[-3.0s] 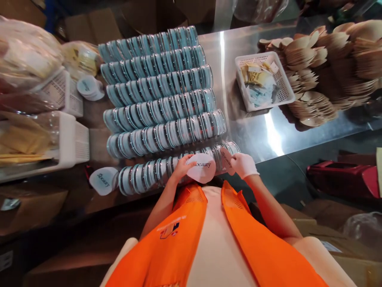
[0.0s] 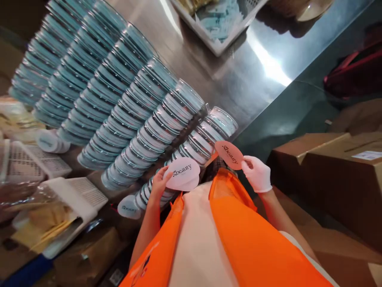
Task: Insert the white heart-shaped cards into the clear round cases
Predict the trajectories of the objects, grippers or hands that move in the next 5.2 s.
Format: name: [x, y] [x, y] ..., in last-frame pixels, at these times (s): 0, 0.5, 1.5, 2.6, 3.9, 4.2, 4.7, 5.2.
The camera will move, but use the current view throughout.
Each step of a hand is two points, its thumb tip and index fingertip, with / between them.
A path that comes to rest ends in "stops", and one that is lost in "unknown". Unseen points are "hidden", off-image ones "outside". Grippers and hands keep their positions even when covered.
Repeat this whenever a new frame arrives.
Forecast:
stack of white heart-shaped cards: [182, 174] [182, 173] [193, 164] [185, 173] stops
white heart-shaped card: [229, 155] [214, 151] [206, 140] hidden hidden hidden hidden hidden
white heart-shaped card: hidden hidden hidden [200, 147] [197, 157] [198, 149] [198, 153] [202, 151]
left hand: [172, 172]/[169, 167] [172, 171]/[169, 167] [184, 160]/[186, 153] [180, 166]/[182, 158] [176, 166]/[177, 159] stops
right hand: [244, 161]/[241, 158] [228, 159]/[225, 160] [211, 142]/[212, 143] [209, 147]/[209, 145] [203, 159]/[208, 160] [201, 152]/[202, 150] [194, 155]/[192, 155] [201, 152]/[203, 152]

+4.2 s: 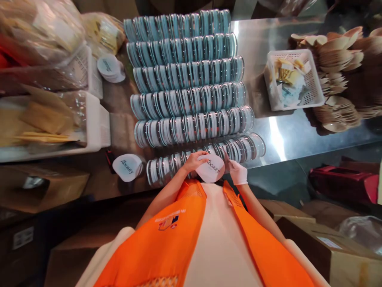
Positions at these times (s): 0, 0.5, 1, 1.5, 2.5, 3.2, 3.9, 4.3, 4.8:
stack of white heart-shaped cards: [210, 168] [210, 169] [209, 170] [210, 169] [207, 171] [196, 171] [191, 167] [187, 176] [180, 174]
white heart-shaped card: hidden hidden hidden hidden [218, 172] [223, 167] [213, 165] hidden hidden
white heart-shaped card: hidden hidden hidden hidden hidden hidden hidden [198, 172] [209, 167]
left hand: [208, 159]/[208, 155] [208, 161]/[208, 156] [208, 162]/[209, 157] [209, 161]/[210, 157] [209, 160]/[209, 156] [189, 165]/[191, 159] [183, 161]/[185, 156] [186, 161]/[188, 159] [176, 168]/[178, 161]
right hand: [229, 163]/[228, 161] [223, 161]/[217, 160] [225, 162]/[224, 163] [223, 162]/[218, 161] [227, 169]/[227, 165] [230, 173]/[229, 174] [213, 162]/[210, 166] [205, 168]/[202, 165] [214, 166]/[216, 170]

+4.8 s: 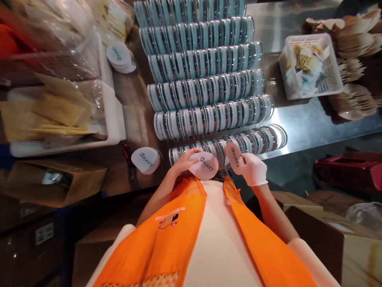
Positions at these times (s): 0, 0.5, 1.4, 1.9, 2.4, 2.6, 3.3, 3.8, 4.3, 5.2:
stack of white heart-shaped cards: [204, 166] [206, 164] [207, 163] [203, 167] [192, 163] [194, 163] [195, 164] [193, 169] [179, 169] [182, 167]
white heart-shaped card: [235, 158] [226, 153] [224, 157] hidden hidden hidden hidden hidden hidden hidden
white heart-shaped card: hidden hidden hidden [211, 157] [226, 158] [223, 158] [214, 158] hidden hidden hidden
white heart-shaped card: hidden hidden hidden hidden hidden hidden hidden [200, 158] [211, 163] [204, 159]
left hand: [200, 160]/[201, 153] [202, 158]/[203, 154] [203, 156]/[203, 153] [202, 153]/[202, 153] [187, 159]/[186, 153] [189, 158]/[188, 152] [190, 158]/[190, 153] [190, 156]/[190, 154] [174, 163]/[175, 157] [177, 160]/[179, 155]
right hand: [241, 156]/[241, 160] [229, 152]/[227, 152] [222, 159]/[220, 158] [220, 157]/[219, 150] [235, 162]/[234, 163] [230, 160]/[230, 165] [214, 157]/[213, 157] [208, 156]/[204, 152] [221, 163]/[222, 167] [208, 160]/[209, 162]

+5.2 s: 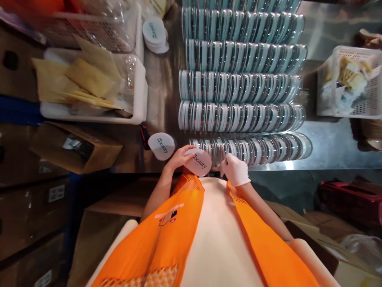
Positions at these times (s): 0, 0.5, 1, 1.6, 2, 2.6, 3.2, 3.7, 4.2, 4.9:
stack of white heart-shaped cards: [198, 162] [198, 160] [198, 160] [198, 165] [194, 167] [192, 165] [193, 164] [193, 164] [194, 164] [186, 169]
white heart-shaped card: hidden hidden hidden [209, 160] [215, 154] [216, 159] [213, 155] hidden hidden hidden
left hand: [195, 154]/[196, 149] [196, 152]/[197, 148] [196, 153]/[197, 147] [198, 154]/[196, 153] [192, 157]/[192, 154] [192, 154]/[194, 151] [193, 154]/[195, 152] [194, 154]/[195, 152] [195, 153]/[197, 151] [186, 153]/[187, 154]
right hand: [227, 161]/[227, 163] [222, 158]/[221, 160] [218, 162]/[214, 163] [211, 159]/[209, 152] [225, 157]/[223, 158] [222, 156]/[223, 159] [212, 153]/[211, 155] unknown

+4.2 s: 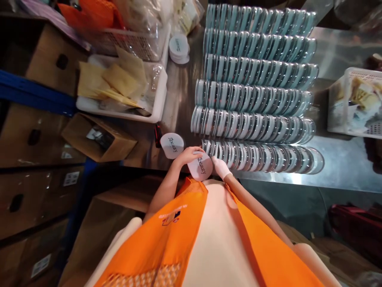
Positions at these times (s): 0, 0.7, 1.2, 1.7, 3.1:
stack of white heart-shaped cards: [201, 166] [193, 169] [190, 167] stops
white heart-shaped card: hidden [212, 157] [212, 158] [207, 158] [204, 158]
left hand: [203, 155]/[204, 153] [195, 153]/[195, 155] [205, 156]/[196, 158] [204, 157]/[194, 158] [205, 156]/[197, 156]
right hand: [214, 154]/[209, 162] [221, 157]/[221, 159] [218, 154]/[219, 158] [208, 154]/[207, 156] [202, 152]/[195, 157]

